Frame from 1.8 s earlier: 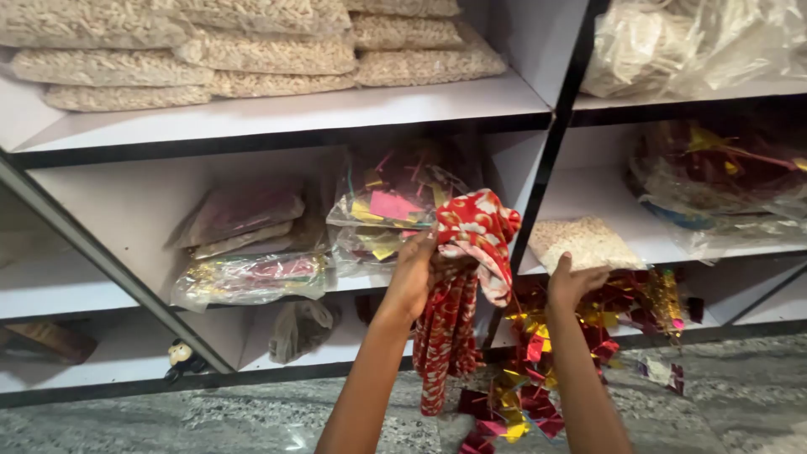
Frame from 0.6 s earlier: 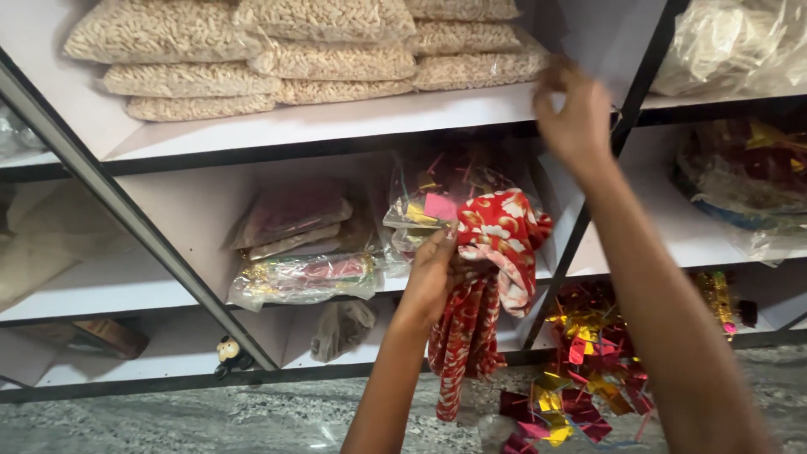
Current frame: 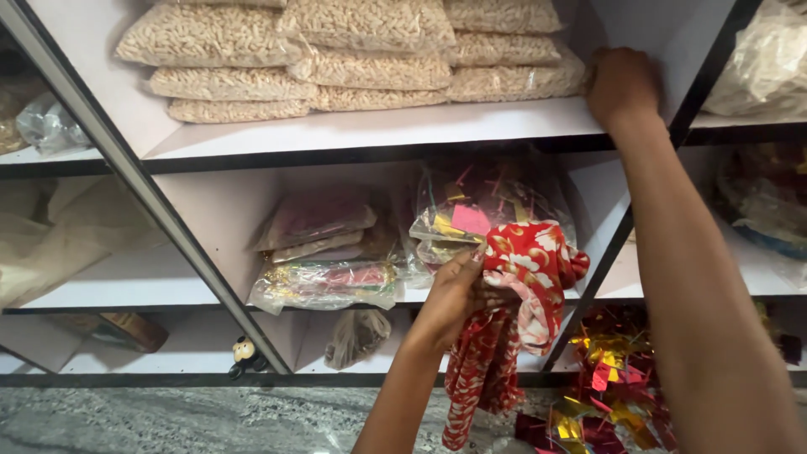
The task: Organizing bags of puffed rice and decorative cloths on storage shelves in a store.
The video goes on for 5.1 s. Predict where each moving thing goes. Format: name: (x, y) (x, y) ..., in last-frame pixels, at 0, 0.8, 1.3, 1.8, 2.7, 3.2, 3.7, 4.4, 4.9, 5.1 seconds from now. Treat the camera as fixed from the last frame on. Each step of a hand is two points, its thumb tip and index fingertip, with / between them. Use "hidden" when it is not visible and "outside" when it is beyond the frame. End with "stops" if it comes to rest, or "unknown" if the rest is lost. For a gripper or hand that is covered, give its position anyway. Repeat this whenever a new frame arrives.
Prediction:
red floral cloth: (514, 296) (525, 293) (529, 269) (709, 263) (569, 403) outside (693, 305) (660, 319) (645, 293) (761, 348)
bag of puffed rice: (502, 15) (541, 26) (654, 119) (721, 376) (674, 289) (622, 277) (603, 283) (695, 247) (727, 269) (661, 310)
bag of puffed rice: (502, 50) (518, 57) stops
bag of puffed rice: (517, 81) (589, 140) stops
left hand: (478, 254)/(498, 261) (486, 245)/(509, 245) (480, 218)/(528, 218) (555, 251)/(660, 269) (567, 274)/(603, 258) (550, 255)/(590, 243) (584, 278)/(612, 258) (596, 277)/(623, 267) (599, 273)/(622, 269) (614, 321)/(636, 299)
right hand: (588, 82)/(593, 74) (613, 82)/(642, 38) outside outside (613, 373)/(650, 296) outside (693, 330)/(677, 270) (629, 322)/(663, 292) (611, 316)/(649, 288) (774, 293)/outside

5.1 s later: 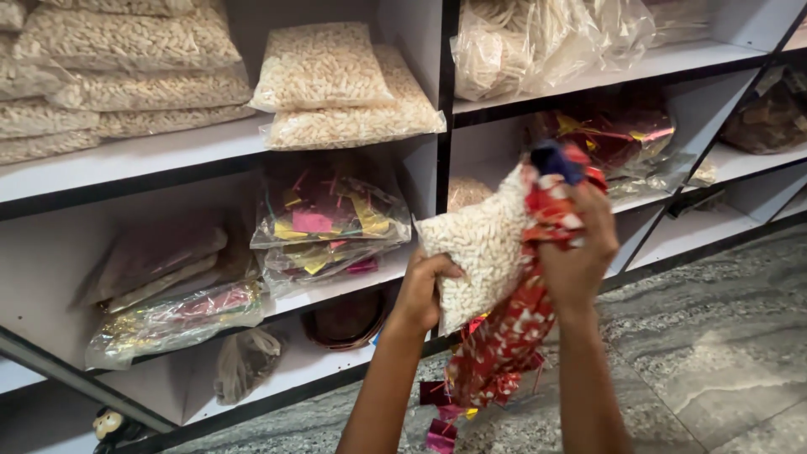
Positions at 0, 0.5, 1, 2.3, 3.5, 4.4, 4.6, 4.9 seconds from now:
red floral cloth: (536, 259) (496, 237) (457, 244) (423, 247) (436, 243) (495, 283) (497, 302) (534, 271)
bag of puffed rice: (479, 252) (453, 256) (491, 193) (453, 200) (492, 206) (441, 208) (462, 206) (496, 193)
left hand: (454, 271)/(465, 250) (443, 261)/(450, 232) (420, 246)/(428, 221) (384, 226)/(412, 217) (385, 253)/(409, 260) (359, 239)/(392, 205) (377, 229)/(419, 201) (393, 224)/(421, 209)
right hand: (537, 218)/(554, 189) (474, 245)/(492, 215) (444, 264)/(453, 240) (409, 287)/(422, 266) (431, 275)/(446, 259) (516, 245)/(505, 232) (516, 237)/(511, 235) (544, 231)/(575, 199)

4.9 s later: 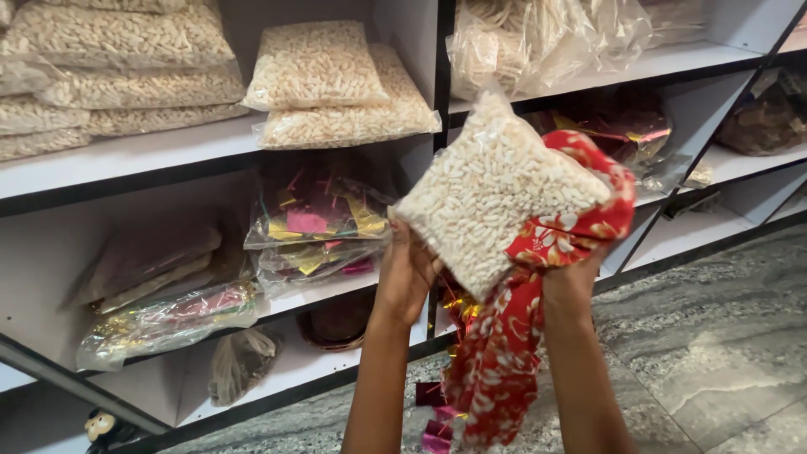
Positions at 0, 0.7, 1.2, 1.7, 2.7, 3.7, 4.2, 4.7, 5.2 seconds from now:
red floral cloth: (536, 271) (510, 257) (527, 236) (449, 257) (419, 259) (510, 252) (473, 256) (529, 253) (518, 255)
bag of puffed rice: (498, 192) (450, 212) (458, 231) (502, 200) (444, 196) (455, 235) (444, 257) (467, 249) (424, 210)
left hand: (393, 222)/(421, 207) (427, 250)/(429, 216) (451, 264)/(451, 218) (425, 242)/(457, 231) (395, 221)/(439, 221) (446, 264)/(448, 231) (456, 261)/(460, 240) (440, 275)/(440, 243) (399, 252)/(397, 218)
right hand: (547, 230)/(578, 198) (489, 261)/(517, 215) (558, 219)/(550, 203) (480, 256)/(461, 236) (433, 304)/(412, 281) (512, 243)/(516, 212) (468, 254)/(482, 225) (541, 227)/(550, 194) (526, 246)/(533, 203)

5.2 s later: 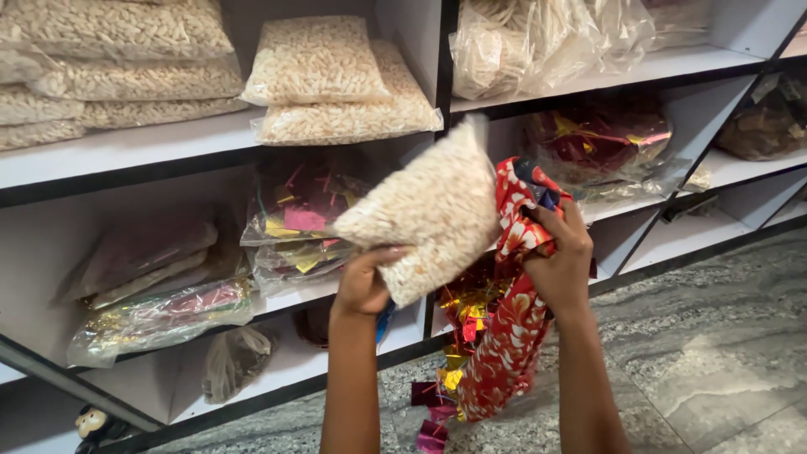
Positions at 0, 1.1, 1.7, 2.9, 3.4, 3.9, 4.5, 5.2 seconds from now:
red floral cloth: (520, 259) (519, 258) (502, 263) (516, 295) (564, 272) (430, 274) (524, 262) (516, 257)
bag of puffed rice: (426, 212) (430, 194) (450, 209) (469, 209) (511, 202) (462, 221) (461, 234) (461, 232)
left hand: (400, 253)/(398, 219) (408, 247)/(407, 216) (427, 251)/(438, 223) (424, 251)/(441, 240) (436, 245)/(406, 209) (407, 232)/(430, 220) (427, 231)/(443, 217) (418, 231)/(444, 212)
right hand: (528, 250)/(535, 207) (520, 242)/(531, 212) (498, 247)/(518, 217) (548, 226)/(542, 208) (587, 228)/(610, 200) (439, 292)/(433, 273) (517, 256)/(530, 208) (500, 254)/(519, 208)

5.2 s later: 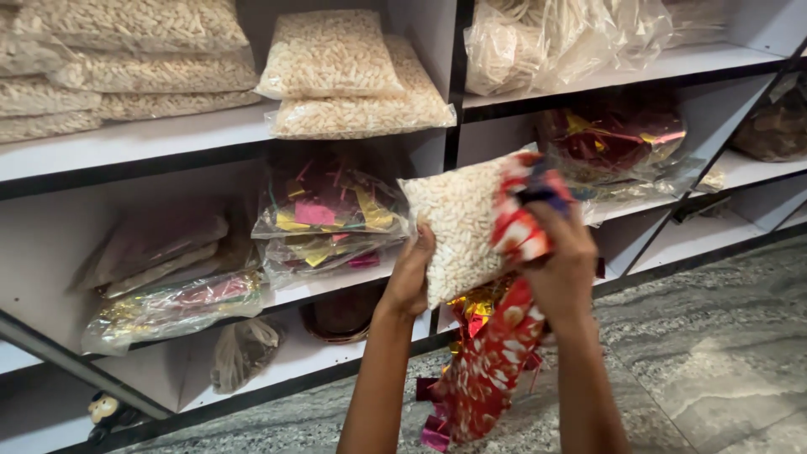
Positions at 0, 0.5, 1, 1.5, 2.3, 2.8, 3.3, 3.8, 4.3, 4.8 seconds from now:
red floral cloth: (520, 252) (504, 250) (528, 258) (550, 272) (439, 253) (484, 253) (496, 252) (491, 250) (510, 250) (512, 278)
bag of puffed rice: (464, 227) (455, 239) (468, 233) (466, 250) (473, 194) (448, 222) (459, 231) (453, 233) (456, 223) (439, 200)
left hand: (421, 226)/(447, 207) (437, 238)/(442, 229) (431, 232)/(447, 222) (409, 241)/(424, 237) (419, 229)/(430, 226) (459, 244)/(453, 216) (452, 246)/(454, 218) (450, 249)/(462, 226) (425, 230)/(443, 246) (372, 224)/(396, 198)
right hand: (504, 250)/(524, 203) (497, 257)/(505, 202) (526, 238)/(541, 191) (546, 233)/(552, 205) (440, 272)/(444, 257) (476, 250)/(503, 213) (477, 239)/(516, 209) (486, 246)/(507, 207) (484, 232)/(525, 190) (532, 220)/(564, 197)

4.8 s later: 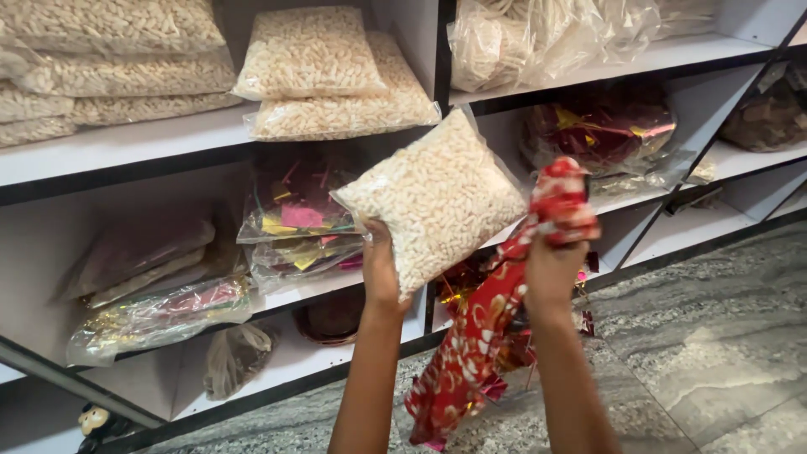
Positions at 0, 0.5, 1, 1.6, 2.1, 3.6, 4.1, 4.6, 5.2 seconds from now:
red floral cloth: (511, 277) (537, 283) (560, 251) (492, 252) (495, 245) (509, 280) (521, 270) (464, 292) (498, 244)
bag of puffed rice: (435, 199) (483, 201) (487, 256) (447, 236) (449, 226) (422, 218) (435, 199) (424, 186) (466, 282)
left hand: (367, 225)/(392, 198) (377, 224)/(402, 194) (475, 272)/(469, 233) (470, 266)/(458, 226) (471, 259)/(454, 216) (396, 225)/(398, 206) (406, 220)/(368, 188) (417, 231)/(430, 202) (467, 255)/(457, 226)
right hand: (531, 218)/(563, 195) (577, 217)/(577, 196) (565, 233)/(584, 209) (482, 234)/(491, 213) (482, 255)/(500, 212) (493, 275)/(504, 215) (496, 264)/(519, 210) (477, 319)/(458, 251) (485, 266)/(497, 213)

